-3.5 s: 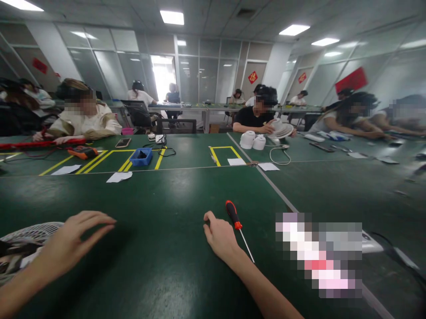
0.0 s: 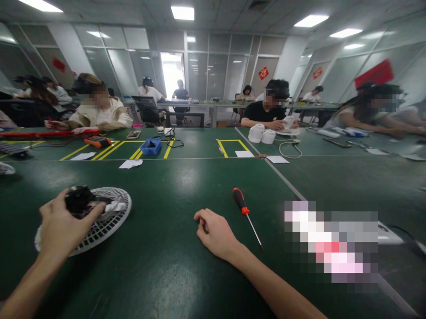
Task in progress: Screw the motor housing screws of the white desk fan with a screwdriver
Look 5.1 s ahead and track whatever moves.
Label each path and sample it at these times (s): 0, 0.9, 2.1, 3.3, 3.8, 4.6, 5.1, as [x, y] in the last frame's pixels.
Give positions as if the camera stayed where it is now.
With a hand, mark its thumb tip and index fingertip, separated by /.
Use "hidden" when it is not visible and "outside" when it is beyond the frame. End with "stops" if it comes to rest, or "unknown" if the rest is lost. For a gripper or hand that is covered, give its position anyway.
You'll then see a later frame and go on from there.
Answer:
white fan grille with motor: [87, 217] [194, 198] stops
left hand: [110, 201]/[76, 188] [187, 218]/[186, 196] [190, 222]/[194, 221] [192, 223]/[196, 220] [189, 221]/[195, 217] [186, 216]/[191, 213] [186, 215]/[190, 214]
right hand: [202, 227]/[193, 223] [198, 236]/[190, 235] [199, 227]/[195, 219] [198, 227]/[194, 217] [201, 225]/[194, 222] [241, 192]/[241, 186] [240, 205]/[244, 188]

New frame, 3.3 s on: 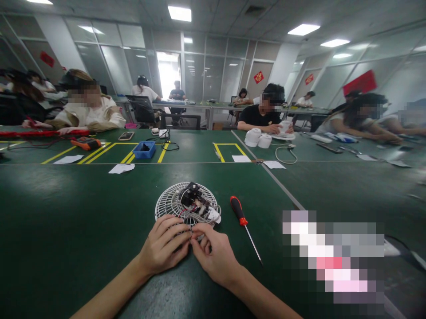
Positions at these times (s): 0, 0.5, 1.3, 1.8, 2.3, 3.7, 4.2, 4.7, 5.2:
red and black screwdriver: [243, 222] [243, 222] [243, 222] [241, 214] [230, 220] [224, 216] [223, 217] [221, 220] [221, 220]
small screw: [192, 231] [191, 233] hidden hidden [182, 231] [182, 229] stops
left hand: [186, 238]/[191, 235] [183, 236]/[190, 232] [181, 230]/[186, 228] [180, 228]/[184, 228] [182, 229]/[179, 235] [180, 226]/[180, 228] stops
right hand: [194, 242]/[189, 231] [197, 240]/[189, 237] [240, 204]/[240, 197] [238, 215]/[241, 197] [234, 208]/[239, 188] [239, 208]/[254, 202] [238, 209]/[253, 203] stops

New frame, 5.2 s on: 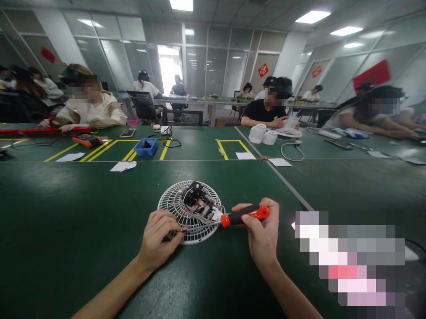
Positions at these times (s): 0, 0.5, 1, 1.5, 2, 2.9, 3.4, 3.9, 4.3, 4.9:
red and black screwdriver: [226, 221] [228, 219] [230, 218] [229, 216] [224, 215] [240, 211] [233, 220] [243, 223] [246, 222] [252, 215]
small screw: [183, 229] [185, 229] [188, 229] [186, 226] [180, 222] [194, 220] [189, 206] [197, 213] [201, 213] hidden
left hand: [185, 226]/[182, 232] [183, 227]/[182, 230] [185, 228]/[185, 227] [180, 226]/[183, 225] [175, 223]/[177, 222] [188, 221]/[192, 219] [184, 203]/[190, 201] [191, 212]/[197, 211] [194, 213]/[199, 208] [197, 206]/[198, 199]
right hand: [244, 213]/[260, 206] [246, 213]/[262, 206] [247, 209]/[263, 206] [244, 202]/[259, 202] [236, 204]/[249, 202] [260, 195]/[263, 195] [242, 214]/[243, 227] [247, 218]/[253, 231] [251, 220]/[255, 228] [256, 212]/[260, 222]

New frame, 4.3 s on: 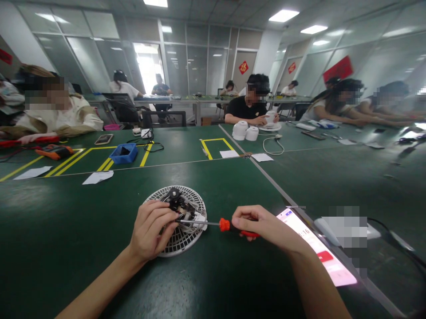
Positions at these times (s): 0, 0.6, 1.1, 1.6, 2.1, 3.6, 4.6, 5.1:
red and black screwdriver: [225, 225] [232, 216] [231, 216] [229, 221] stops
left hand: [172, 222]/[176, 216] [177, 213]/[177, 206] [181, 210]/[180, 205] [181, 211]/[180, 205] [182, 210]/[181, 205] [180, 211]/[186, 204] stops
right hand: [228, 223]/[235, 229] [235, 213]/[241, 221] [232, 213]/[240, 223] [230, 210]/[237, 231] [227, 226]/[235, 227] [224, 229]/[231, 223] [225, 224]/[226, 224] [229, 217]/[228, 218]

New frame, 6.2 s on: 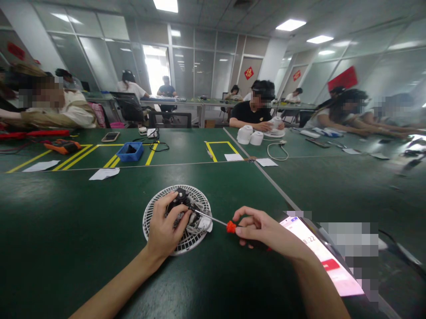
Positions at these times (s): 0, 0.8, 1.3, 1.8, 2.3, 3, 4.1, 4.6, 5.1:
red and black screwdriver: [231, 228] [231, 229] [231, 228] [231, 229] [230, 231] [231, 229] [230, 227] [230, 218] [230, 219]
left hand: [185, 211]/[186, 207] [185, 211]/[186, 207] [185, 210]/[186, 208] [186, 211]/[186, 209] [186, 210]/[184, 210] [185, 211]/[184, 210] [185, 210]/[184, 210] [183, 209]/[182, 201] [185, 208]/[184, 193]
right hand: [232, 230]/[234, 223] [233, 219]/[233, 227] [228, 234]/[230, 227] [230, 226]/[230, 230] [229, 222]/[228, 235] [231, 220]/[229, 222] [232, 220]/[230, 217] [239, 200]/[235, 208] [236, 208]/[234, 212]

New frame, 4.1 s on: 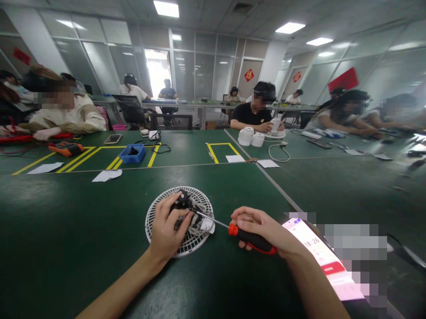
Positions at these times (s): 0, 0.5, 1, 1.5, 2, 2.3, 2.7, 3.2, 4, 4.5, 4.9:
red and black screwdriver: [233, 229] [232, 220] stops
left hand: [187, 212]/[187, 212] [185, 210]/[185, 203] [187, 210]/[187, 195] stops
right hand: [235, 222]/[233, 219] [242, 201]/[238, 210] [239, 210]/[237, 214] [238, 212]/[236, 214] [239, 212]/[237, 213] [239, 220]/[241, 210] [239, 207]/[233, 215] [240, 212]/[241, 210] [239, 209]/[238, 211] [240, 212]/[240, 211] [239, 206]/[235, 215]

